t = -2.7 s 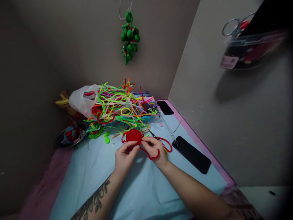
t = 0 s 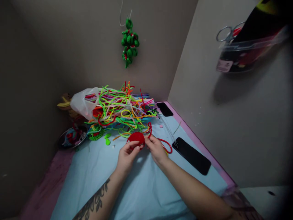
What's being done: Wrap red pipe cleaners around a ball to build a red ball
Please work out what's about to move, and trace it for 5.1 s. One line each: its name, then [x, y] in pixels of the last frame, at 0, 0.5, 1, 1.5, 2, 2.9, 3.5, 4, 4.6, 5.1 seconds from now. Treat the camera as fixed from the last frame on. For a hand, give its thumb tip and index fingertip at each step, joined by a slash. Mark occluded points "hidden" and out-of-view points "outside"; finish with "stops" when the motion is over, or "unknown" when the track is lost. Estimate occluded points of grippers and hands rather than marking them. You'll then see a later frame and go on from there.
red pipe cleaner ball: [136, 139] [142, 136] [140, 140] [139, 139] [140, 140] [140, 139] [138, 139] [134, 136] [138, 140] [140, 139]
left hand: [140, 147]/[139, 143] [139, 145]/[129, 134] [141, 148]/[138, 140] [138, 145]/[137, 138] [140, 146]/[136, 138] [140, 147]/[137, 137] [141, 149]/[140, 145] [136, 144]/[135, 142] [140, 147]/[139, 145] [138, 145]/[138, 140]
right hand: [145, 137]/[143, 140] [149, 134]/[146, 133] [145, 137]/[142, 138] [136, 148]/[136, 139] [138, 149]/[139, 134] [138, 149]/[137, 145] [140, 149]/[136, 145] [140, 148]/[139, 140] [149, 138]/[146, 137] [148, 136]/[149, 142]

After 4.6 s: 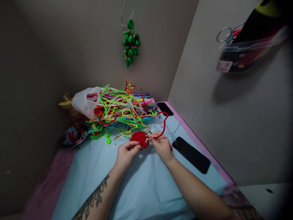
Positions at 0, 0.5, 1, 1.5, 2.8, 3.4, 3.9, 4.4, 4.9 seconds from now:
red pipe cleaner ball: [139, 139] [141, 138] [139, 138] [136, 139] [138, 140] [138, 139] [147, 151] [130, 135] [132, 137]
left hand: [141, 146]/[139, 144] [139, 144]/[139, 139] [140, 148]/[140, 140] [138, 148]/[140, 145] [139, 145]/[138, 142] [138, 145]/[137, 142] [145, 157]/[147, 154] [130, 138]/[128, 135] [133, 141]/[132, 137]
right hand: [149, 137]/[146, 136] [148, 135]/[149, 141] [146, 138]/[146, 141] [145, 142]/[144, 144] [146, 140]/[144, 143] [155, 130]/[156, 126] [153, 133]/[151, 130] [156, 136]/[152, 134] [148, 143]/[142, 143]

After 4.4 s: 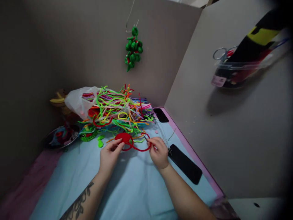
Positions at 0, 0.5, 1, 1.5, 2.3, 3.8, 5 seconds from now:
red pipe cleaner ball: [124, 140] [126, 142] [131, 145] [127, 140] [128, 143] [131, 145] [131, 144]
left hand: [124, 143]/[122, 139] [127, 146]/[125, 142] [131, 149]/[130, 144] [127, 146]/[125, 141] [130, 148]/[128, 143] [131, 149]/[130, 144] [132, 150]/[130, 147]
right hand: [150, 143]/[147, 140] [142, 149]/[136, 149] [138, 152]/[135, 154] [142, 149]/[143, 143] [130, 155]/[128, 156] [137, 150]/[135, 151] [138, 147]/[137, 146]

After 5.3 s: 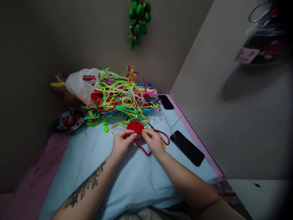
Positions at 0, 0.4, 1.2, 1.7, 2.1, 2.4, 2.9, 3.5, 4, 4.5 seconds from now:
red pipe cleaner ball: [136, 128] [136, 127] [135, 130] [138, 126] [140, 125] [140, 126] [140, 129] [140, 128] [136, 138] [135, 139]
left hand: [137, 134]/[134, 132] [138, 135]/[136, 134] [136, 133]/[134, 131] [137, 136]/[137, 135] [135, 136]/[136, 135] [129, 129]/[130, 126] [131, 128]/[132, 132] [129, 128]/[131, 130] [127, 128]/[128, 127] [128, 131]/[128, 126]
right hand: [142, 133]/[140, 132] [142, 133]/[142, 136] [149, 130]/[148, 130] [144, 131]/[145, 135] [146, 130]/[146, 132] [147, 129]/[147, 131] [144, 131]/[142, 128] [145, 130]/[145, 132] [141, 137]/[140, 138] [140, 139]/[140, 139]

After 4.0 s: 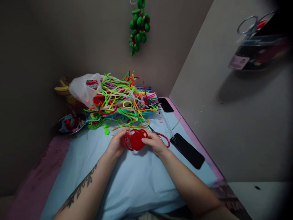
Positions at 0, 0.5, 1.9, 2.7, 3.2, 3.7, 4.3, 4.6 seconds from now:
red pipe cleaner ball: [137, 140] [136, 141] [139, 140] [131, 137] [138, 155] [138, 152] [140, 150] [140, 144]
left hand: [128, 131]/[129, 129] [129, 133]/[129, 129] [131, 132]/[130, 135] [131, 132]/[129, 137] [139, 140]/[135, 144] [137, 138]/[135, 143] [129, 132]/[125, 127] [132, 132]/[135, 132]
right hand: [142, 139]/[141, 140] [141, 141]/[140, 142] [142, 140]/[144, 141] [153, 129]/[150, 126] [138, 142]/[140, 144] [139, 145]/[141, 148] [142, 143]/[143, 147] [145, 136]/[146, 138]

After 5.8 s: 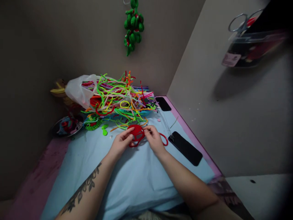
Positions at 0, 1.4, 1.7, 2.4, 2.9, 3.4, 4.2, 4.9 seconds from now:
red pipe cleaner ball: [136, 134] [134, 131] [137, 131] [135, 133] [134, 133] [132, 130] [127, 126] [133, 132]
left hand: [135, 135]/[135, 128] [137, 138]/[134, 133] [136, 137]/[135, 129] [131, 136]/[133, 134] [135, 139]/[136, 134] [134, 138]/[136, 133] [127, 131]/[127, 128] [132, 133]/[132, 131]
right hand: [145, 130]/[144, 129] [140, 134]/[140, 136] [142, 132]/[142, 135] [140, 134]/[142, 138] [139, 135]/[139, 139] [142, 133]/[141, 133] [140, 137]/[139, 137] [142, 137]/[139, 138]

